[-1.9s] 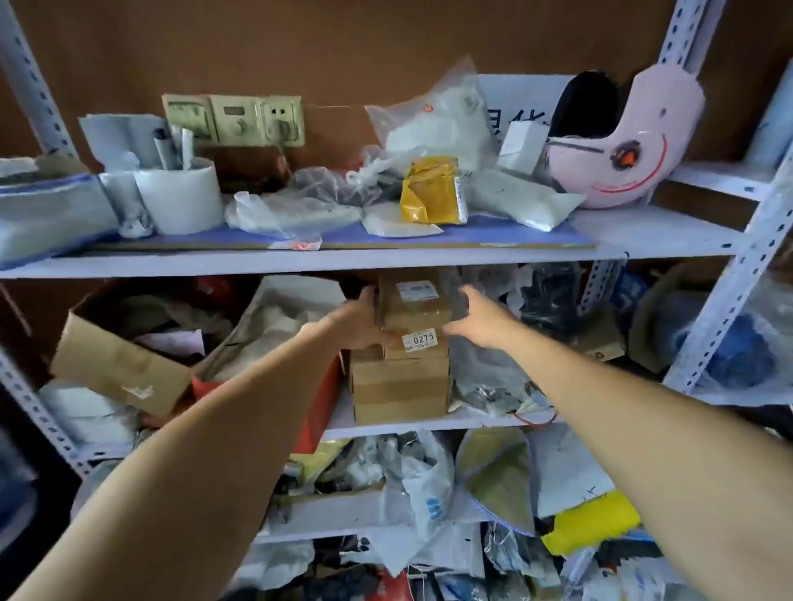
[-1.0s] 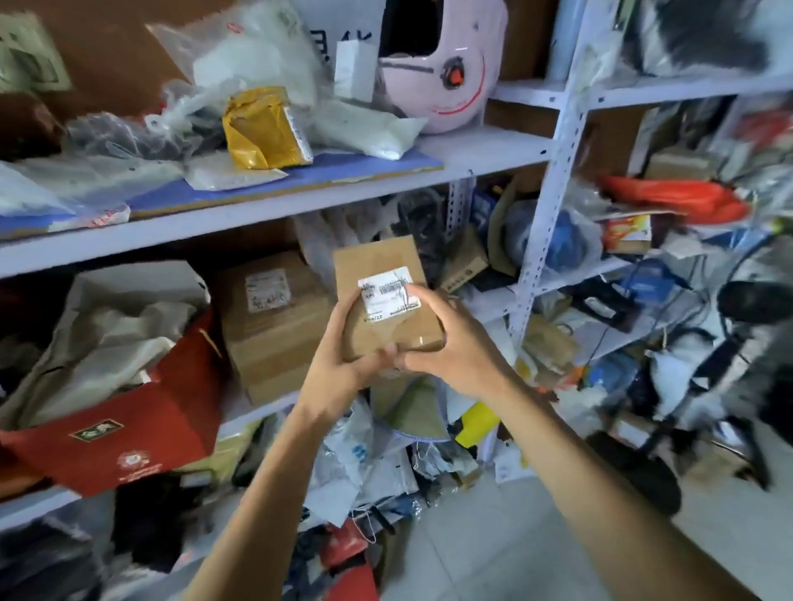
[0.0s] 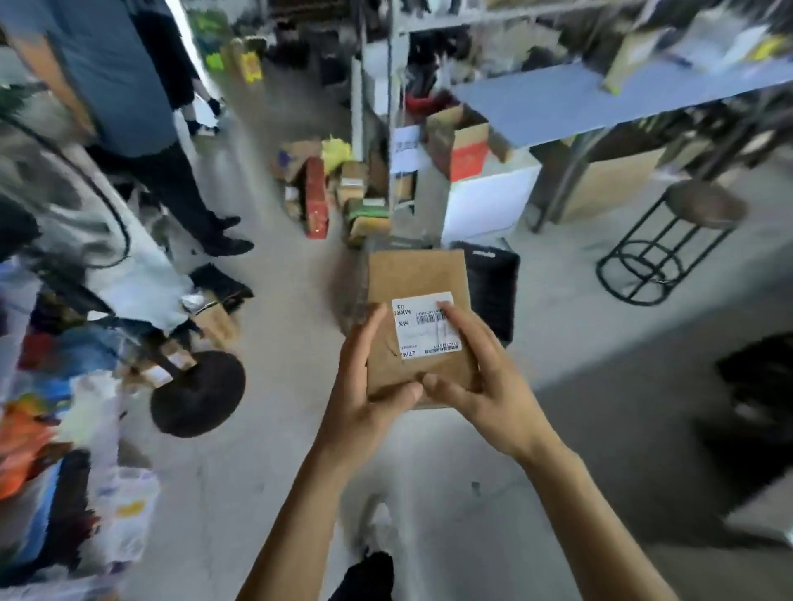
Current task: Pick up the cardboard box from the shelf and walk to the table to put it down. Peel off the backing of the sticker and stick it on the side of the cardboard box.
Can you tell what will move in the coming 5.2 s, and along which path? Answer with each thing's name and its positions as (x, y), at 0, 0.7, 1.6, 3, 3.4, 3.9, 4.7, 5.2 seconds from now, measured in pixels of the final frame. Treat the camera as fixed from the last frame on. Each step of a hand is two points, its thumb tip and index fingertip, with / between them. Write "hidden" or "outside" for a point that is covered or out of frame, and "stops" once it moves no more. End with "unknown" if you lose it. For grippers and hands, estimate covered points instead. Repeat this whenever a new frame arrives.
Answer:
small sealed cardboard box: (423, 326) (738, 214) (728, 79) (660, 9) (644, 12) (635, 55) (618, 85) (600, 83)
left hand: (416, 387)/(389, 305) (716, 233)/(719, 194) (715, 91)/(718, 64) (658, 17)/(653, 2) (648, 17)/(638, 6) (639, 61)/(630, 49) (618, 101)/(625, 79) (595, 98)/(599, 76)
right hand: (425, 378)/(442, 301) (730, 240)/(781, 198) (725, 92)/(748, 68) (667, 13)/(670, 0) (652, 19)/(651, 2) (647, 47)/(630, 42) (627, 88)/(624, 74) (611, 86)/(610, 72)

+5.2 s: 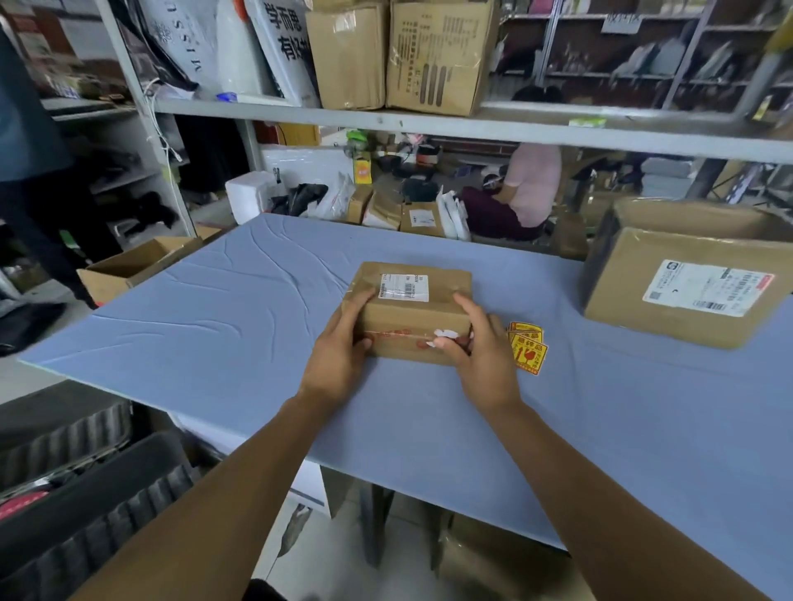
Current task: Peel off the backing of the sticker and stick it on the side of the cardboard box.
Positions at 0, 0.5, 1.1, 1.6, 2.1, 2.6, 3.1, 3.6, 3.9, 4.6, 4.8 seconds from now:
yellow and red sticker: (528, 353) (520, 349) (519, 357) (474, 371) (442, 372) (453, 378) (456, 381) stops
left hand: (362, 342)/(373, 288) (410, 391)/(406, 399) (510, 357)/(513, 356) (468, 375)/(466, 379) (449, 396)/(447, 392) (443, 398)/(448, 400) (446, 398)/(454, 397) stops
right hand: (439, 335)/(457, 293) (530, 376)/(531, 351) (539, 356)/(547, 350) (492, 375)/(494, 368) (463, 390)/(451, 401) (459, 397)/(451, 407) stops

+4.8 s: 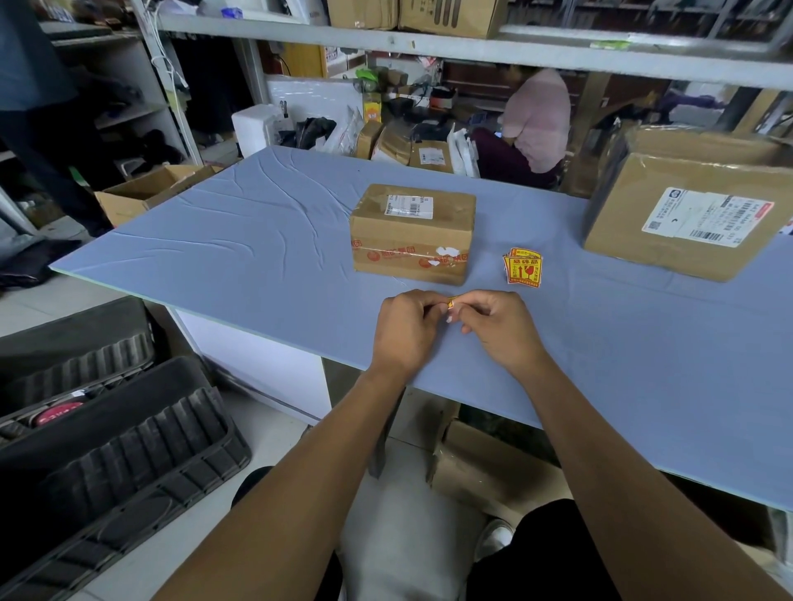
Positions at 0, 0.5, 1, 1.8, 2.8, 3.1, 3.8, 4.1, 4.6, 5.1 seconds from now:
yellow and red sticker: (451, 304) (452, 300) (496, 300) (449, 295) (437, 283) (440, 294) (452, 301) (449, 301) (448, 297) (449, 260)
white sticker backing paper: hidden hidden (441, 292) (435, 286) (444, 276) (434, 277) (434, 297) (425, 289) (429, 299) (433, 310)
left hand: (438, 304)/(451, 303) (445, 303)/(453, 305) (414, 288)/(422, 300) (415, 289)/(419, 312) (430, 297)/(428, 314) (425, 293)/(421, 292) (416, 273)/(429, 283) (411, 282)/(413, 292) (429, 289)/(431, 285) (430, 258)/(415, 255)
right hand: (458, 307)/(447, 314) (456, 307)/(446, 313) (524, 304)/(518, 314) (433, 310)/(446, 285) (437, 311)/(440, 303) (456, 298)/(456, 301) (466, 296)/(465, 300) (466, 297)/(466, 301) (463, 297)/(462, 301) (461, 255)/(465, 273)

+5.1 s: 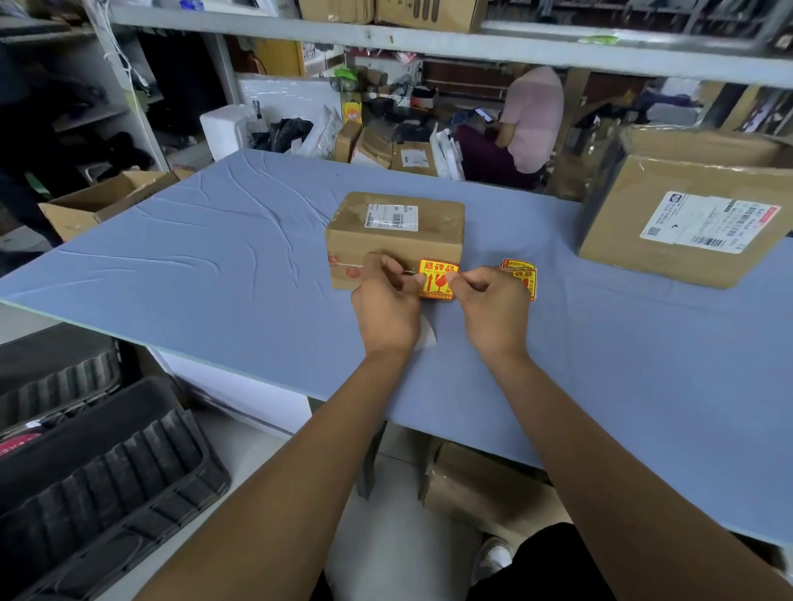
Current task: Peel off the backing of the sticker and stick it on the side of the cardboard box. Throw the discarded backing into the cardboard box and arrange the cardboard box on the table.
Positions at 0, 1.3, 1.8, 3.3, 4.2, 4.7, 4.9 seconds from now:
white sticker backing paper: (425, 333) (425, 333) (425, 333) (424, 331) (435, 332) (480, 329) (540, 300)
left hand: (416, 276)/(399, 273) (436, 254)/(374, 218) (440, 269)/(384, 218) (429, 337)/(416, 317) (435, 329)/(432, 322) (469, 327)/(489, 331) (524, 302)/(543, 300)
right hand: (451, 271)/(455, 291) (443, 261)/(458, 218) (442, 267)/(458, 222) (438, 339)/(437, 308) (446, 332)/(445, 344) (478, 331)/(484, 342) (548, 309)/(552, 304)

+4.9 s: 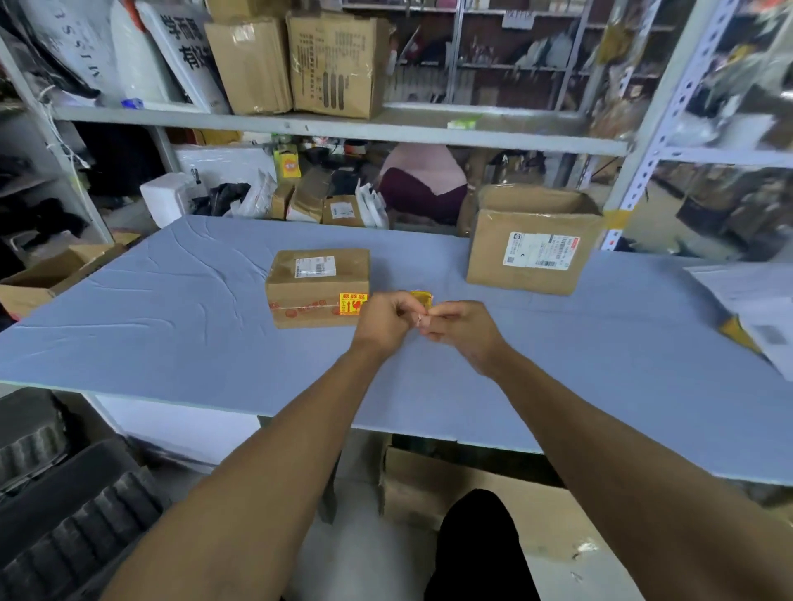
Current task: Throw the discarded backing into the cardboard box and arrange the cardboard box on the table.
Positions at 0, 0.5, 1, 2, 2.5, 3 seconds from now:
small sealed cardboard box: (318, 288) (318, 288) (318, 288) (322, 282) (332, 299) (385, 327)
yellow and red sticker: (353, 304) (353, 304) (353, 304) (353, 304) (365, 321) (420, 352)
white sticker backing paper: (420, 318) (484, 276) hidden hidden hidden hidden
left hand: (410, 322)/(421, 318) (472, 272)/(484, 270) (508, 195)/(510, 193) (314, 275)/(306, 252) (307, 306)/(302, 273) (358, 336)/(353, 297)
right hand: (421, 324)/(423, 321) (488, 281)/(501, 279) (559, 198)/(561, 200) (370, 279)/(368, 248) (363, 312)/(367, 281) (423, 346)/(423, 310)

